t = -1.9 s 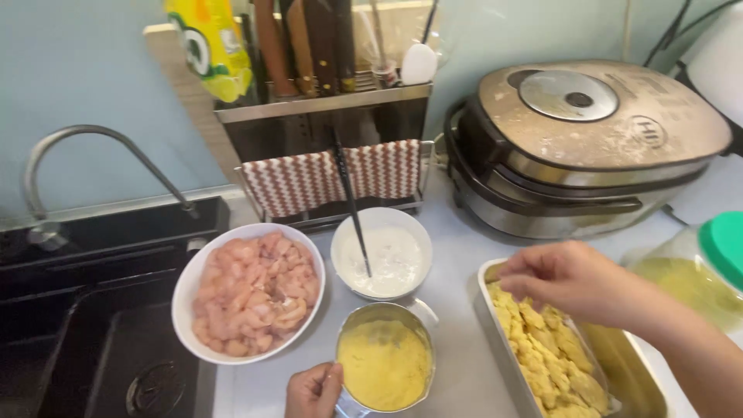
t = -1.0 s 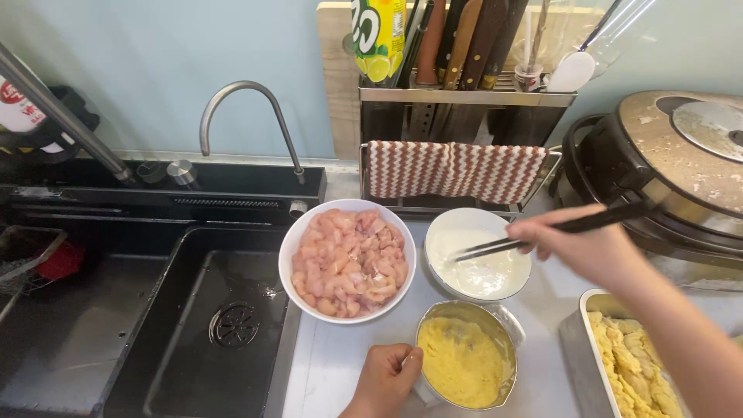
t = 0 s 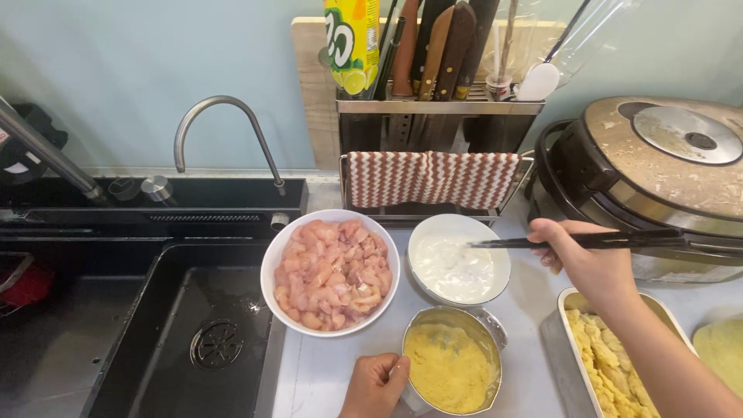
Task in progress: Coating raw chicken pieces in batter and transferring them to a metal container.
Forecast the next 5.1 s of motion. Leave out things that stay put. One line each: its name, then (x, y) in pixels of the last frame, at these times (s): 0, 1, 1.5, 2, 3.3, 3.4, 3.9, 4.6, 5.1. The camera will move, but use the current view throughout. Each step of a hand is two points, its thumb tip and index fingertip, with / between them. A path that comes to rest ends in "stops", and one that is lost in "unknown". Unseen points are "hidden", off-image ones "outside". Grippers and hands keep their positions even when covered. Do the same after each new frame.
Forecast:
black chopsticks: (576, 240) (540, 239) (552, 239) (580, 254) (624, 253) (623, 255) (641, 260) (644, 256) (651, 256)
chicken piece: hidden hidden (439, 241) hidden (478, 237) (482, 244) (500, 248) (503, 252) (500, 241)
right hand: (540, 224)/(534, 238) (505, 239)/(501, 235) (565, 210)/(532, 235) (532, 249)/(530, 243) (644, 219)/(594, 243) (637, 220)/(591, 246) (647, 221)/(603, 249) (645, 218)/(605, 248) (666, 220)/(616, 244)

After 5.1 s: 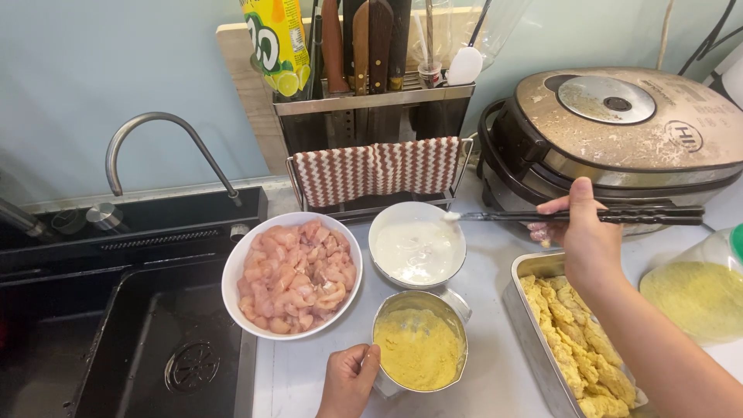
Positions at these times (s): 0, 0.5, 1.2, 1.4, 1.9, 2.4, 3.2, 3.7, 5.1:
black chopsticks: (578, 216) (575, 216) (556, 274) (498, 297) (426, 202) (391, 192) stops
chicken piece: (449, 223) (441, 226) (438, 321) (412, 344) (407, 338) (407, 338) hidden hidden hidden
right hand: (586, 181)/(550, 209) (586, 181)/(550, 210) (537, 246)/(523, 279) (463, 287)/(466, 308) (403, 158)/(420, 199) (404, 301)/(422, 328) (410, 356)/(391, 332) (408, 359)/(397, 313) (403, 348)/(390, 329)

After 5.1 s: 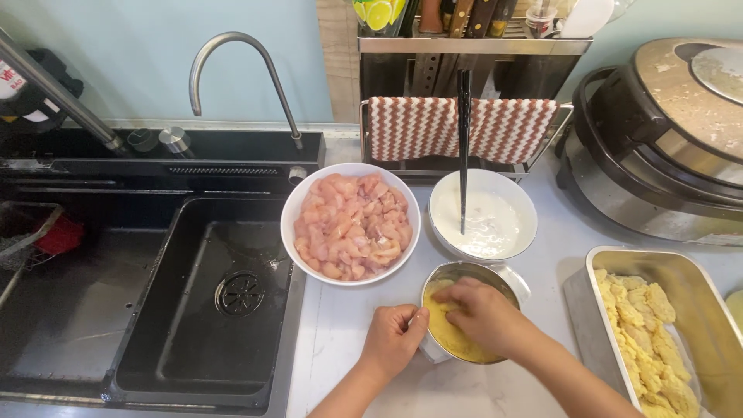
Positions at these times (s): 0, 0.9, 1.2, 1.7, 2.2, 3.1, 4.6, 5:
black chopsticks: (463, 152) (463, 152) (463, 152) (463, 152) (463, 152) (463, 152) (593, 184) (593, 202)
right hand: (450, 315)/(438, 294) (448, 316)/(436, 283) (449, 316)/(435, 283) (445, 318)/(435, 302) (452, 303)/(445, 292) (653, 299)/(658, 275) (554, 170)/(546, 179) (552, 199)/(552, 197)

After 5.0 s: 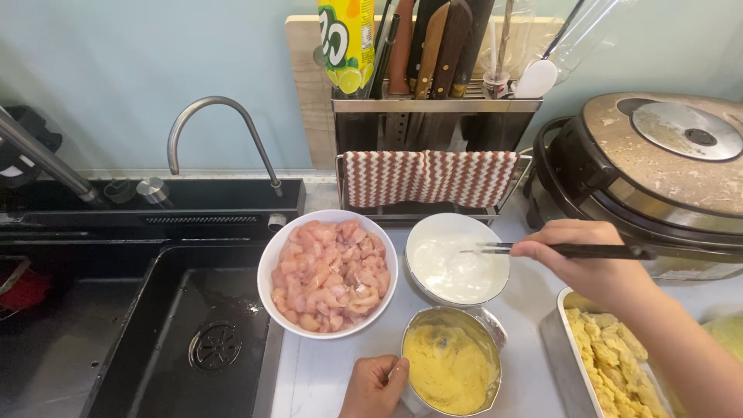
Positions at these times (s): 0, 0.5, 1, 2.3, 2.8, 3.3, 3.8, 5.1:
black chopsticks: (560, 251) (542, 251) (553, 270) (565, 266) (532, 285) (587, 264) (568, 253) (640, 257)
chicken piece: hidden hidden hidden hidden hidden (452, 266) (453, 263) (495, 246)
right hand: (521, 249)/(521, 247) (529, 228)/(509, 249) (511, 271)/(507, 267) (548, 245)/(531, 266) (490, 286)/(491, 286) (615, 233)/(574, 260) (537, 241)/(534, 248) (653, 218)/(609, 247)

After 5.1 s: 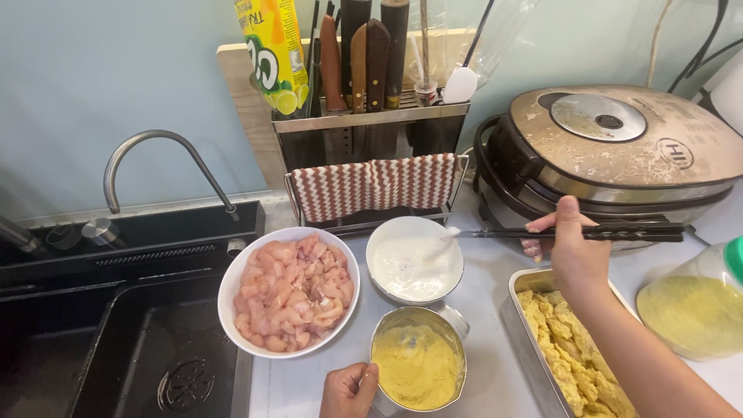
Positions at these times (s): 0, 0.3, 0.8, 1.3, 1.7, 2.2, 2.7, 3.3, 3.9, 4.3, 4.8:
black chopsticks: (569, 233) (577, 228) (582, 229) (582, 231) (585, 229) (587, 224) (594, 220) (587, 226) (570, 225) (513, 294) (467, 203)
chicken piece: (442, 242) (439, 232) (445, 242) (457, 248) (458, 249) (449, 236) (446, 235) (459, 246) (447, 241) (424, 352) (405, 347)
right hand: (569, 197)/(540, 228) (587, 193)/(549, 222) (577, 195)/(546, 226) (575, 196)/(547, 228) (573, 193)/(547, 229) (584, 185)/(551, 219) (594, 181)/(556, 217) (573, 190)/(548, 225) (594, 183)/(562, 217) (487, 270)/(480, 291) (441, 175)/(441, 218)

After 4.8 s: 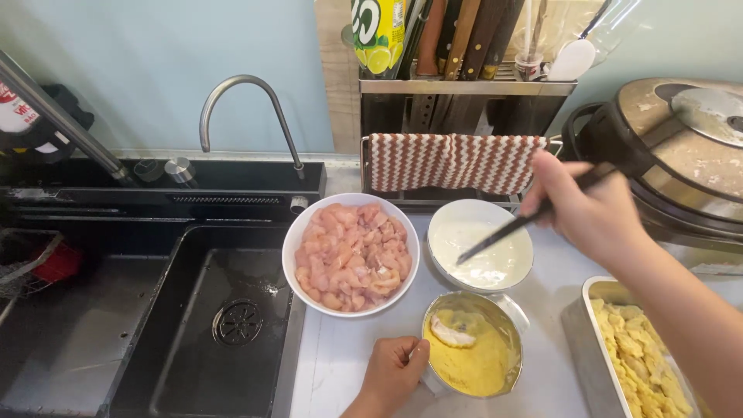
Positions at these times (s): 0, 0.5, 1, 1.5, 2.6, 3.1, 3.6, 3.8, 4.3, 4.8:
black chopsticks: (564, 195) (457, 189) stops
chicken piece: (452, 334) (452, 334) (452, 334) hidden hidden hidden hidden hidden hidden (449, 352)
right hand: (541, 160)/(529, 207) (469, 204)/(489, 178) (456, 351)/(444, 347) (448, 353)/(439, 328) (449, 361)/(434, 335) (446, 353)/(434, 319) (444, 359)/(431, 327) (451, 354)/(434, 332) (450, 359)/(433, 321) (448, 362)/(435, 341)

